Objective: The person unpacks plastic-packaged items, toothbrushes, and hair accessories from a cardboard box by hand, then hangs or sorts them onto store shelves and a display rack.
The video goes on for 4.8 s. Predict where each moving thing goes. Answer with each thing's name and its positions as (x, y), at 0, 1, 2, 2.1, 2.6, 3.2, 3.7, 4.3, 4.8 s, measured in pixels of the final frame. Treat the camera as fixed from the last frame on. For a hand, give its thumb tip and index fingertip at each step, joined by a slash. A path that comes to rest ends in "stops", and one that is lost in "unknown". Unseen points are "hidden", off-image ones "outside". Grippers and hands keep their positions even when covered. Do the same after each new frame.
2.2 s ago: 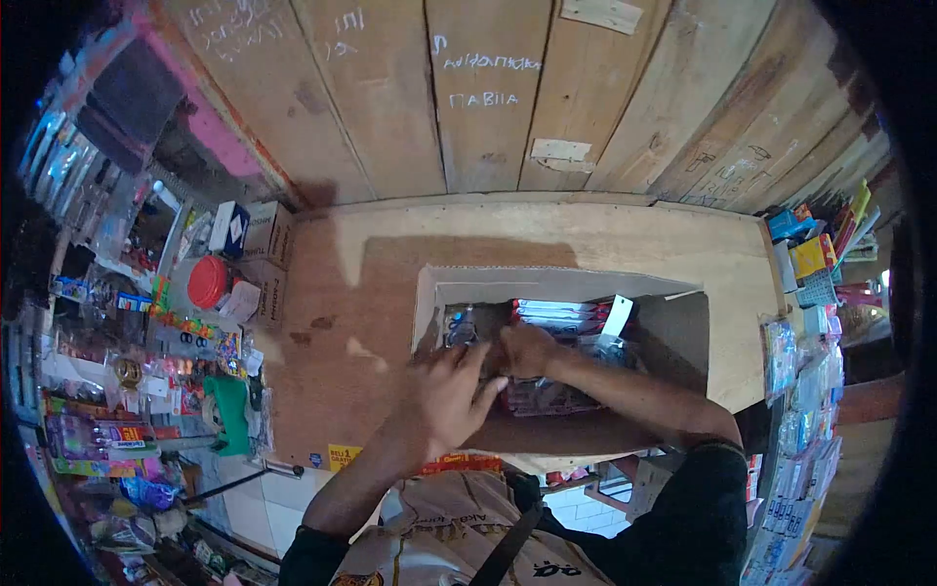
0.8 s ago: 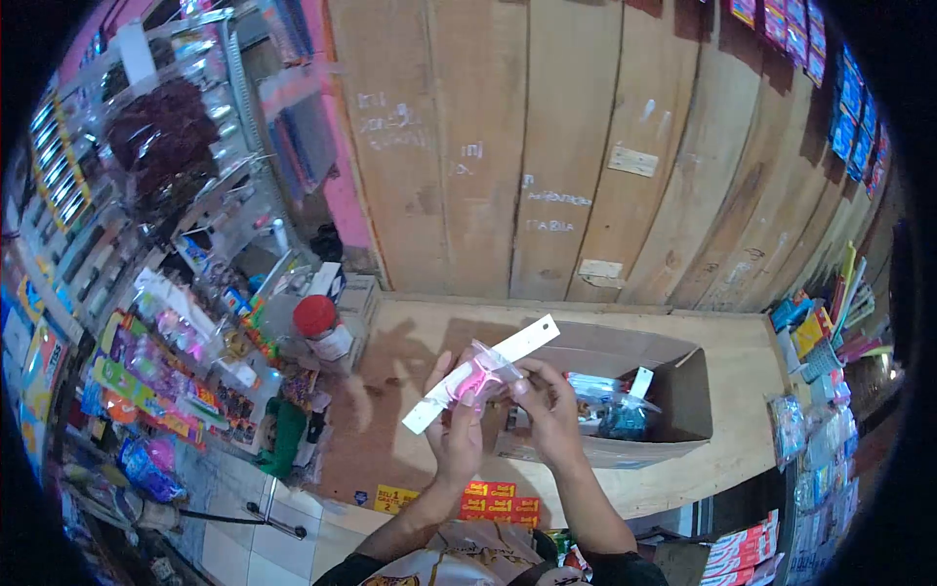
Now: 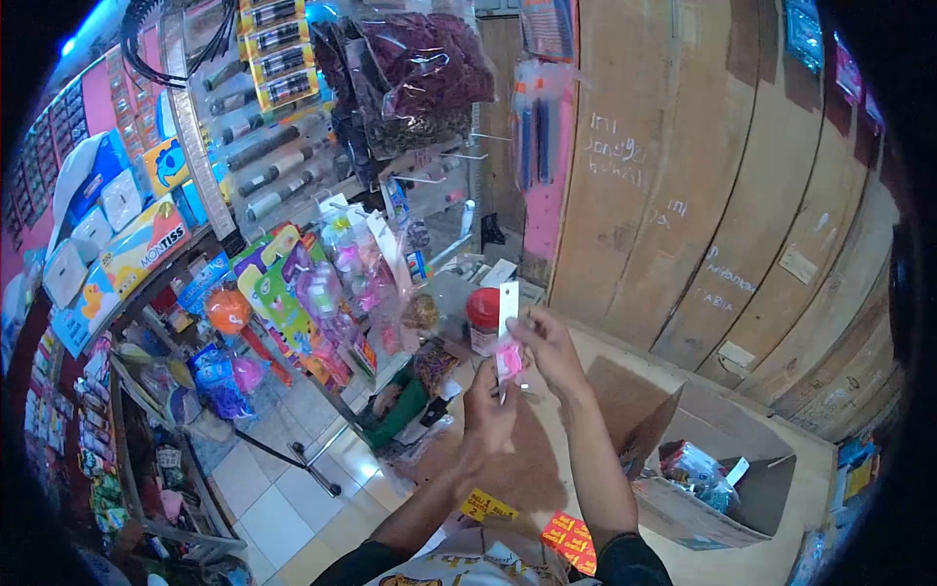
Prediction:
pink hair tie packet with white card: (508, 349) (460, 240) (416, 224) stops
light blue hair tie packet with white card: hidden hidden hidden hidden hidden (738, 467) (711, 474) (691, 478) (691, 481)
left hand: (517, 379)/(506, 352) (485, 273)/(463, 251) (464, 309)/(434, 286) (479, 304)/(444, 289) (613, 446)/(615, 438) (712, 457)/(714, 452) (701, 474)/(703, 465) (672, 486)/(667, 483) (674, 491)/(676, 479)
right hand: (511, 322)/(509, 328) (450, 197)/(445, 205) (423, 203)/(428, 194) (441, 219)/(441, 210) (596, 483)/(593, 478) (738, 526)/(737, 519) (725, 483)/(720, 475) (701, 500)/(692, 495) (698, 506)/(691, 502)

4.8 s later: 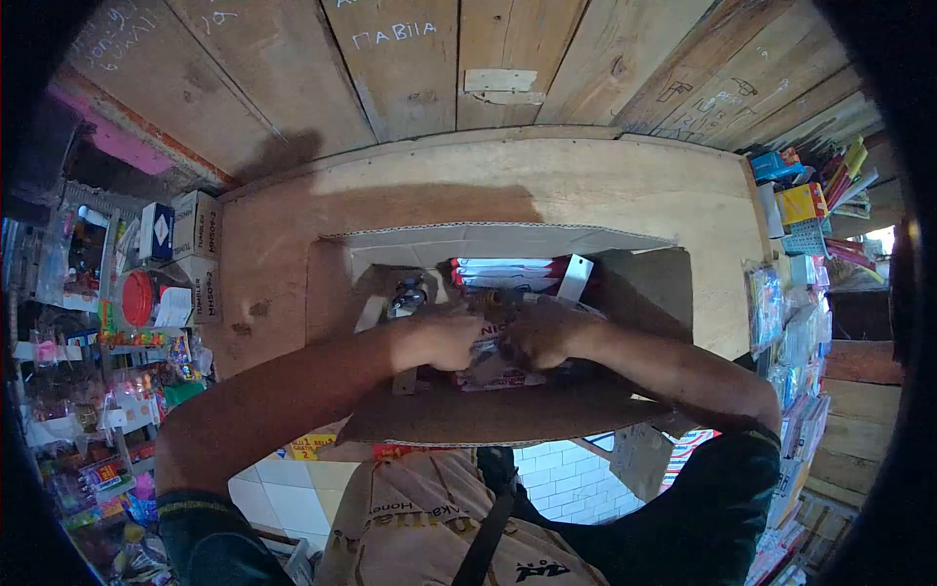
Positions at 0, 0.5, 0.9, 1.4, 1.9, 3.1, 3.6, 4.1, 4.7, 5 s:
light blue hair tie packet with white card: (495, 322) (491, 324) (491, 319) (338, 452) (120, 433) (43, 346) (41, 351) stops
left hand: (467, 356)/(471, 326) (469, 318)/(465, 289) (456, 320)/(466, 296) (307, 410)/(363, 396) (152, 452)/(133, 413) (59, 373)/(57, 355) (58, 363)/(61, 346) (67, 372)/(64, 345) (276, 457)/(284, 440) (394, 439)/(398, 413)
right hand: (528, 354)/(517, 347) (505, 335)/(491, 333) (555, 375)/(519, 340) (311, 523)/(305, 487) (63, 454)/(72, 447) unknown

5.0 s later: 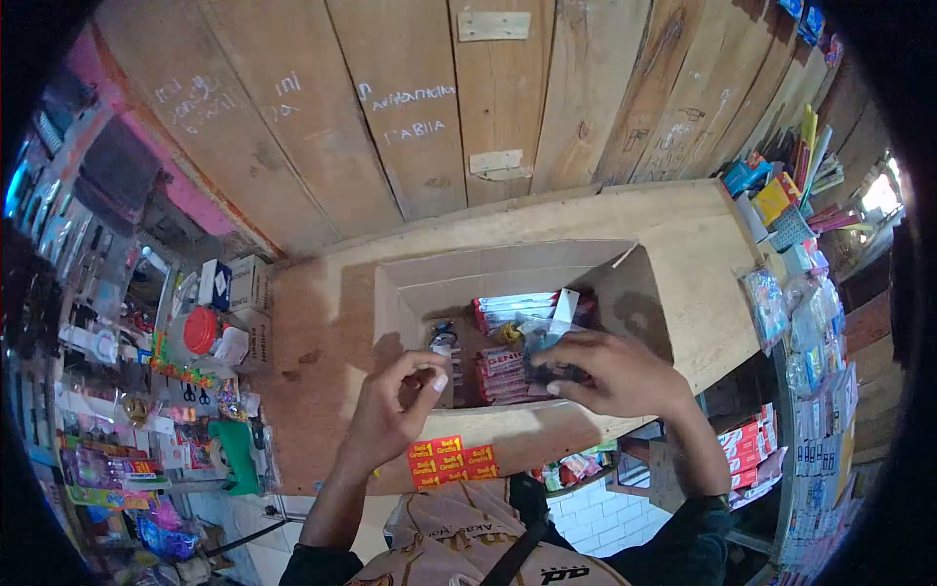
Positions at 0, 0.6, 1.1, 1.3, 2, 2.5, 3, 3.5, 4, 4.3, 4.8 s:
dark blue hair tie packet with white card: (444, 343) (445, 343) (441, 337) (452, 345) (485, 341) (343, 375) (168, 374) (116, 343) (111, 339) (107, 346) (99, 348)
left hand: (440, 381)/(442, 363) (433, 369)/(425, 363) (434, 351)/(440, 336) (430, 340)/(427, 334) (445, 336)/(441, 314) (329, 438)/(306, 382) (180, 408)/(176, 394) (137, 384)/(136, 368) (136, 382)/(137, 367) (146, 373)/(142, 362) (169, 380)/(162, 371)
right hand: (560, 390)/(547, 360) (462, 376)/(454, 365) (434, 376)/(427, 367) (437, 353)/(437, 344) (492, 341)/(483, 324) (268, 414)/(265, 397) (119, 387)/(125, 384) (74, 336)/(81, 342) (73, 328)/(79, 331) (76, 330)/(83, 334) (80, 334)/(86, 325)

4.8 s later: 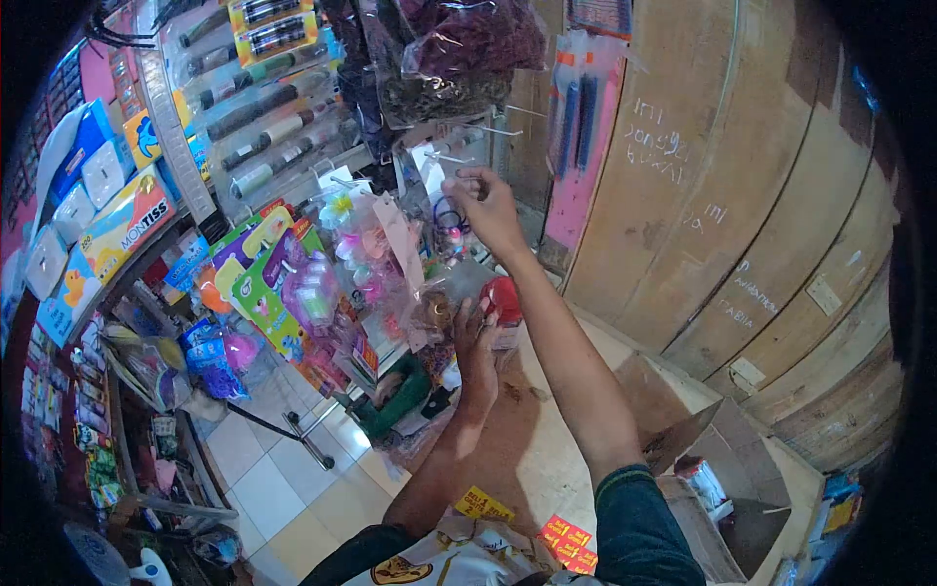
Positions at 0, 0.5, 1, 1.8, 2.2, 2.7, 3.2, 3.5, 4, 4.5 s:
bag of teal hair bands: (695, 520) (695, 520) (695, 520) (684, 530) (675, 533) (680, 530) (706, 521) (729, 493) (672, 438) (547, 350)
open cardboard box: (714, 486) (714, 486) (733, 504) (723, 496) stops
left hand: (489, 322)/(467, 299) (606, 401)/(608, 386) (741, 512)/(747, 503) (721, 515)/(725, 504) (706, 525)/(710, 502) (715, 518)/(710, 508) (743, 502)/(738, 498) (771, 477)/(766, 473) (707, 422)/(700, 419) (538, 342)/(528, 322)
right hand: (450, 183)/(455, 183) (620, 465)/(621, 450) (742, 562)/(744, 556) (730, 540)/(730, 534) (718, 545)/(717, 543) (721, 534)/(721, 528) (755, 521)/(752, 517) (780, 502)/(779, 494) (736, 423)/(735, 413) (576, 300)/(577, 296)

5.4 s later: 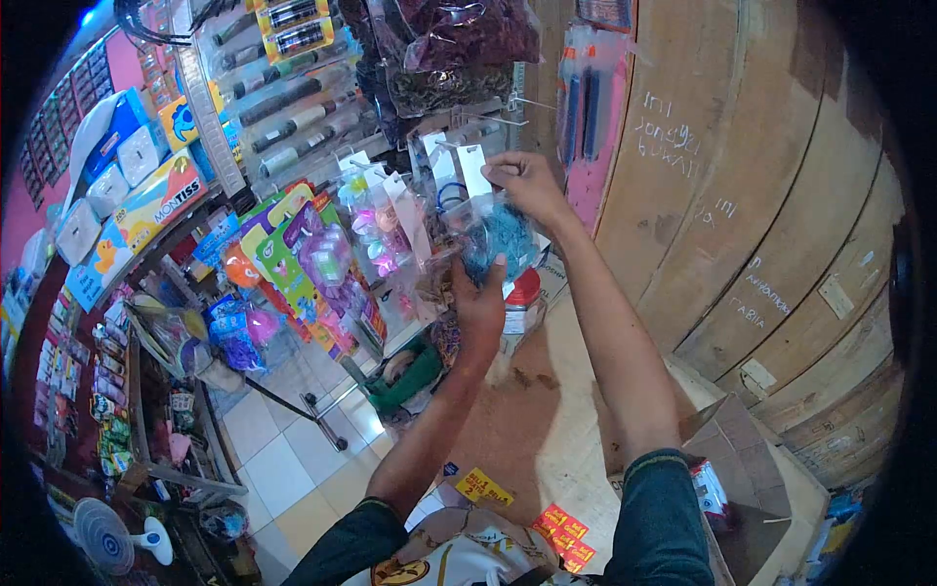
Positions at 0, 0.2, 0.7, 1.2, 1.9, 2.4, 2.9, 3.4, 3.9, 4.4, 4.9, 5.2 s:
bag of teal hair bands: (493, 237) (489, 234) (473, 226) stops
small yellow hair accessory packet: hidden hidden hidden hidden hidden (747, 505) (725, 501) (708, 496) (733, 478) (743, 442) (575, 385) (532, 317)
left hand: (500, 257)/(472, 245) (498, 267)/(489, 257) (493, 296)/(501, 286) (599, 371)/(608, 366) (726, 522)/(732, 512) (714, 539)/(704, 533) (736, 516)/(737, 507) (699, 493)/(702, 485) (738, 472)/(743, 463) (732, 439)/(739, 409) (587, 400)/(585, 351) (537, 324)/(526, 302)
right hand: (483, 171)/(483, 171) (474, 168)/(475, 169) (477, 171)/(478, 159) (623, 410)/(619, 394) (735, 575)/(739, 569) (746, 571)/(750, 563) (726, 515)/(727, 504) (697, 513)/(703, 504) (732, 488)/(734, 480) (749, 448)/(750, 447) (583, 390)/(590, 377) (555, 340)/(555, 322)

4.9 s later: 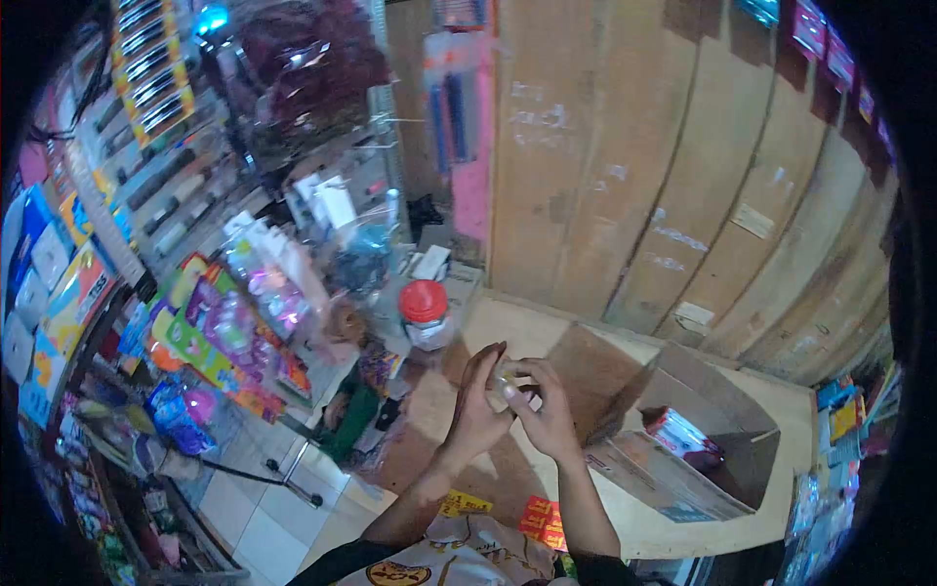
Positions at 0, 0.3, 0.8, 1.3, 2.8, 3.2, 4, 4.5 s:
small yellow hair accessory packet: (502, 384) (440, 331) (386, 247) (370, 222) stops
left hand: (520, 394)/(503, 349) (445, 337)/(430, 319) (384, 260)/(367, 248) (394, 268)/(340, 231) (445, 338)/(406, 296) (589, 436)/(593, 427) (707, 444)/(707, 431) (664, 456)/(662, 453)
right hand: (510, 387)/(514, 372) (468, 348)/(465, 330) (397, 270)/(389, 260) (381, 226)/(371, 225) (451, 335)/(450, 322) (579, 490)/(577, 480) (753, 480)/(752, 465) (711, 483)/(704, 476)

